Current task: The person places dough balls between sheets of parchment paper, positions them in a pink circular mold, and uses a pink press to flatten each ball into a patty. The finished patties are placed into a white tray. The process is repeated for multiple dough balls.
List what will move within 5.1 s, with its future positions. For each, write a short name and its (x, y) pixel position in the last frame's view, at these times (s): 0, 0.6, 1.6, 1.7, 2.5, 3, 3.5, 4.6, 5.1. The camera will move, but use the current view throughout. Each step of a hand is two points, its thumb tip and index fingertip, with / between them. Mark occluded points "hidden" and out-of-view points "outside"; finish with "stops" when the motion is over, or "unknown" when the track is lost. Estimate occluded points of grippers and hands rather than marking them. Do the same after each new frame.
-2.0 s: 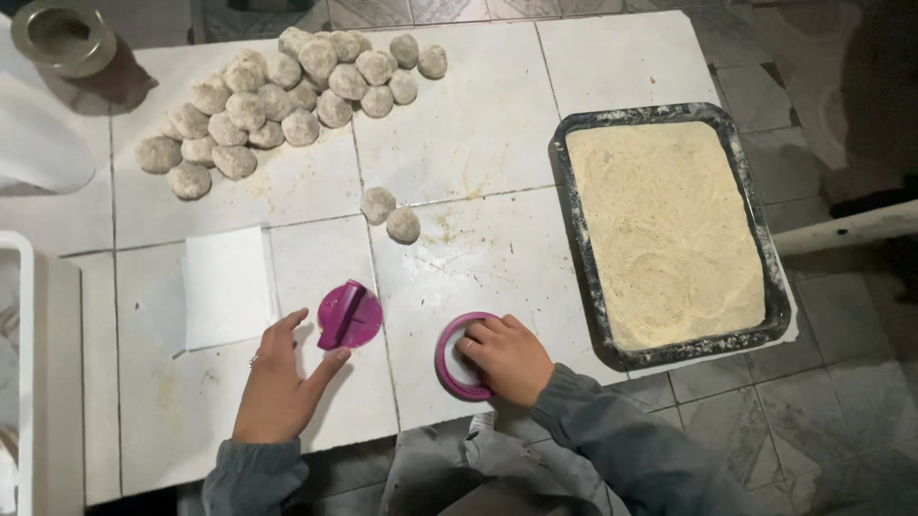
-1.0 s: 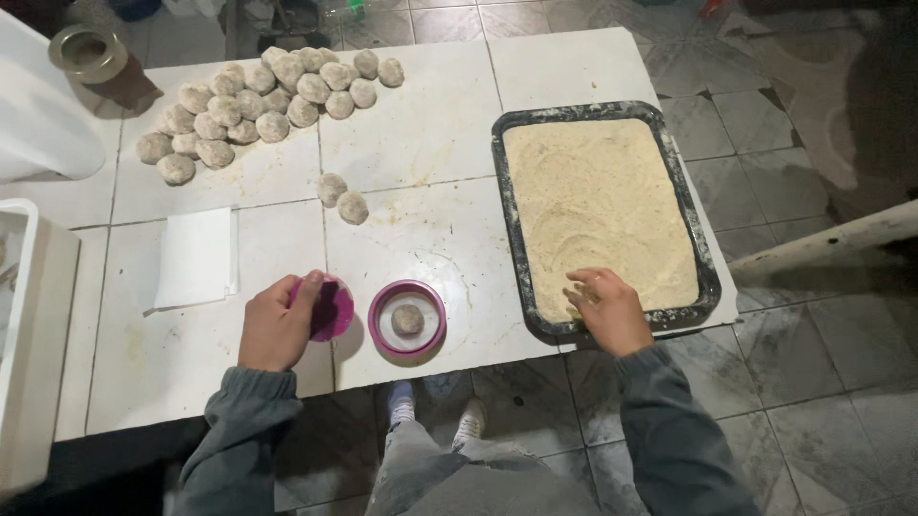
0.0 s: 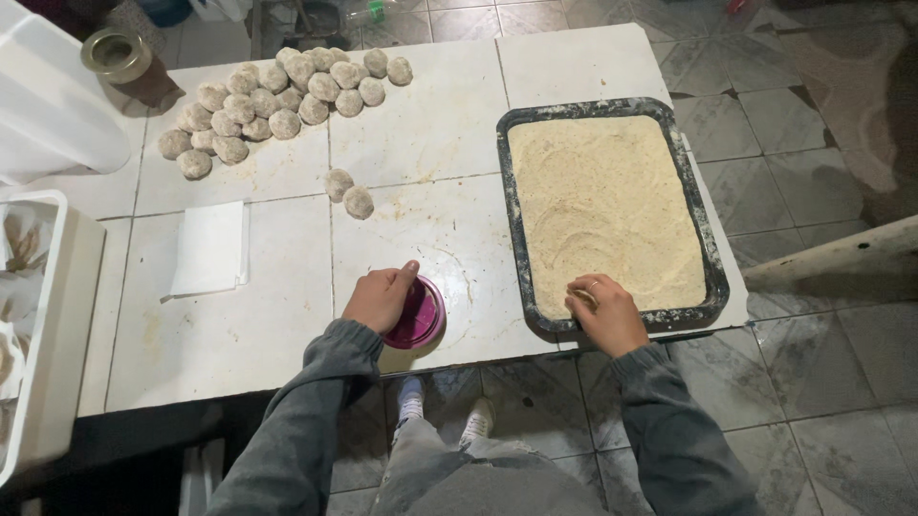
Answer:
pink press with handle: (412, 311) (415, 316) (419, 310) (418, 310) (400, 327) (416, 303) (529, 248) (490, 251) (419, 299)
pink ring mold: (410, 312) (410, 312) (413, 314) (413, 314) (416, 320) (412, 319) (422, 305) (423, 291) (422, 291)
dough ball / patty: hidden hidden hidden hidden hidden (404, 327) (414, 309) (419, 292) hidden
left hand: (413, 266)/(409, 296) (426, 275)/(418, 307) (425, 269)/(422, 310) (426, 269)/(421, 310) (429, 352)/(386, 281) (432, 356)/(373, 279) (451, 346)/(393, 286) (445, 329)/(386, 265) (427, 327)/(392, 260)
right hand: (569, 301)/(568, 291) (559, 287)/(562, 286) (403, 350)/(409, 278) (401, 351)/(409, 274) (386, 322)/(380, 308) (424, 263)/(414, 260) (561, 204)/(550, 200) (500, 259)/(497, 243) (424, 306)/(419, 295)

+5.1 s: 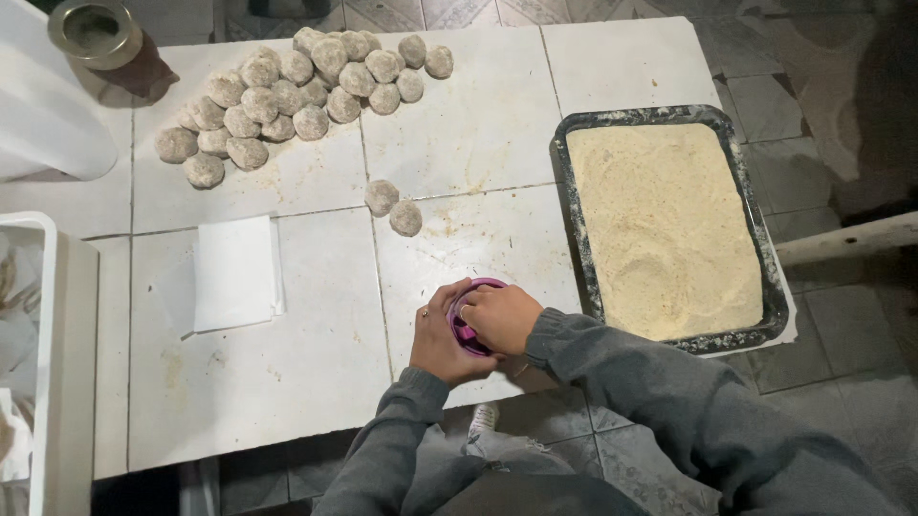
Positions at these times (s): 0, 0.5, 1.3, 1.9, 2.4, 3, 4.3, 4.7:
pink press with handle: (473, 322) (473, 321) (462, 304) (474, 314) (490, 318) (485, 317) (488, 293) (480, 294)
pink ring mold: (480, 315) (478, 311) (473, 310) (478, 302) (499, 316) (500, 315) (495, 286) (488, 294)
left hand: (499, 362)/(457, 288) (499, 349)/(470, 278) (495, 359)/(447, 280) (502, 343)/(447, 297) (515, 358)/(477, 288) (509, 360)/(479, 290) (508, 325)/(487, 255) (507, 321)/(466, 259)
right hand: (480, 331)/(472, 318) (473, 328)/(479, 316) (448, 319)/(476, 326) (448, 290)/(465, 308) (482, 280)/(483, 310) (475, 277)/(486, 314) (465, 266)/(480, 298) (467, 240)/(479, 281)

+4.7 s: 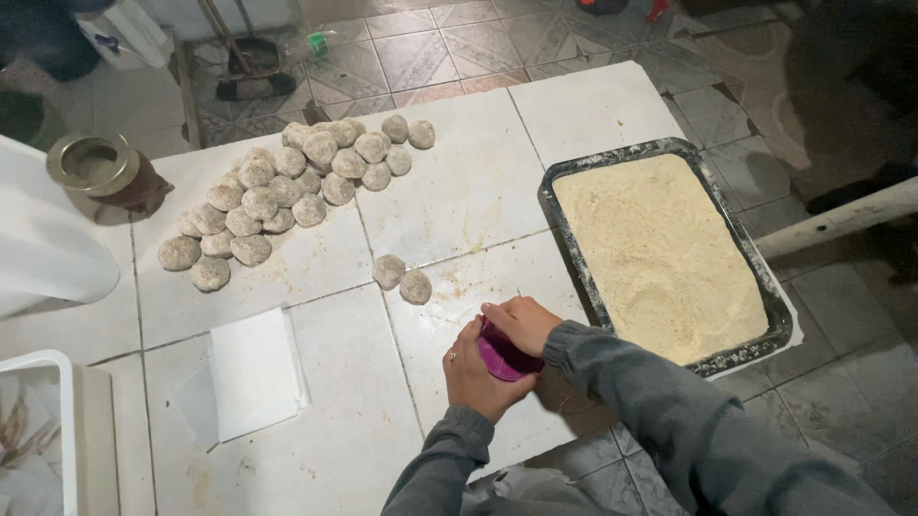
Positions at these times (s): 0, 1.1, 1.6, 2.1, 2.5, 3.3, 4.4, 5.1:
pink press with handle: (503, 351) (569, 299) (648, 294) (541, 377) (534, 359) (550, 324) (535, 275) (535, 275)
pink ring mold: (509, 348) (512, 345) (550, 381) (545, 371) (544, 367) (528, 359) (419, 404) (419, 404)
dough ball / patty: hidden (506, 346) (544, 382) hidden hidden (518, 362) (504, 351) (500, 339)
left hand: (533, 372)/(481, 317) (548, 381)/(483, 320) (587, 419)/(516, 352) (575, 408)/(505, 339) (565, 409)/(509, 335) (553, 404)/(498, 318) (476, 348)/(463, 355) (474, 330)/(464, 334)
right hand: (482, 300)/(500, 337) (581, 241)/(604, 276) (648, 258)/(636, 284) (524, 371)/(555, 391) (509, 369)/(539, 389) (545, 276)/(576, 319) (541, 345)/(550, 346) (537, 329)/(544, 340)

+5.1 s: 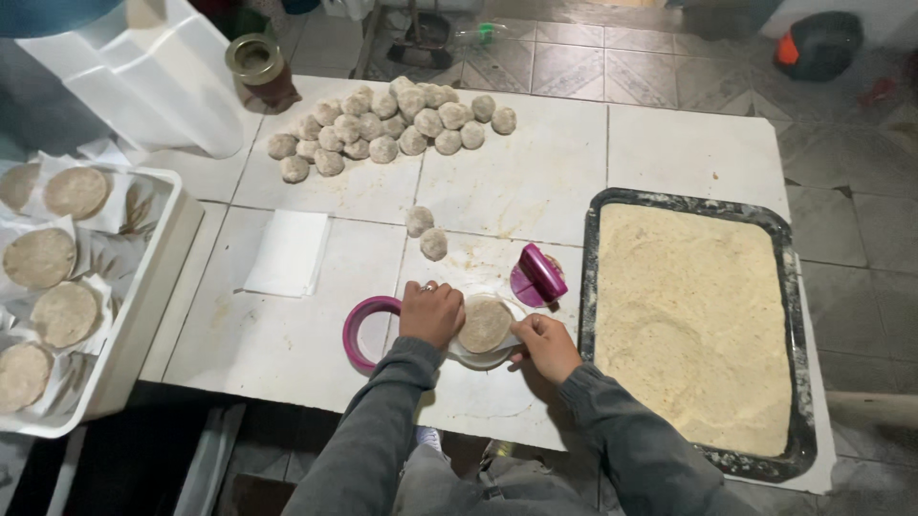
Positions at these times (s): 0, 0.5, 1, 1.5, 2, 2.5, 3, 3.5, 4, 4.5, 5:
pink ring mold: (379, 335) (379, 335) (379, 335) (379, 335) (379, 335) (355, 336) (360, 328) (340, 320) stops
dough ball / patty: (483, 324) (449, 293) (125, 327) (59, 326) stops
parchment paper sheet: (483, 331) (449, 295) (130, 329) (66, 325) stops
white round mold base: (483, 340) (483, 340) (483, 340) (483, 340) (483, 340) (483, 340) (487, 330) (434, 359) hidden hidden hidden
parchment paper sheet: (287, 254) (287, 254) (287, 254) (287, 254) (287, 254) (288, 303) (490, 345) (446, 372) (436, 367) stops
left hand: (463, 305)/(454, 304) (396, 282)/(403, 281) (40, 333)/(61, 330) outside (251, 299)/(247, 255) (293, 326)/(304, 302) (390, 357)/(404, 347) (413, 372)/(415, 367) (404, 368)/(392, 380) (402, 356)/(396, 370) (369, 351)/(349, 279)
right hand: (512, 325)/(515, 339) (485, 276)/(484, 288) (106, 283)/(124, 290) (139, 290)/(175, 300) (251, 298)/(285, 274) (325, 364)/(356, 291) (502, 347)/(515, 338) (467, 379)/(473, 387) (467, 377)/(474, 390) (471, 381)/(478, 399) (509, 386)/(510, 393)

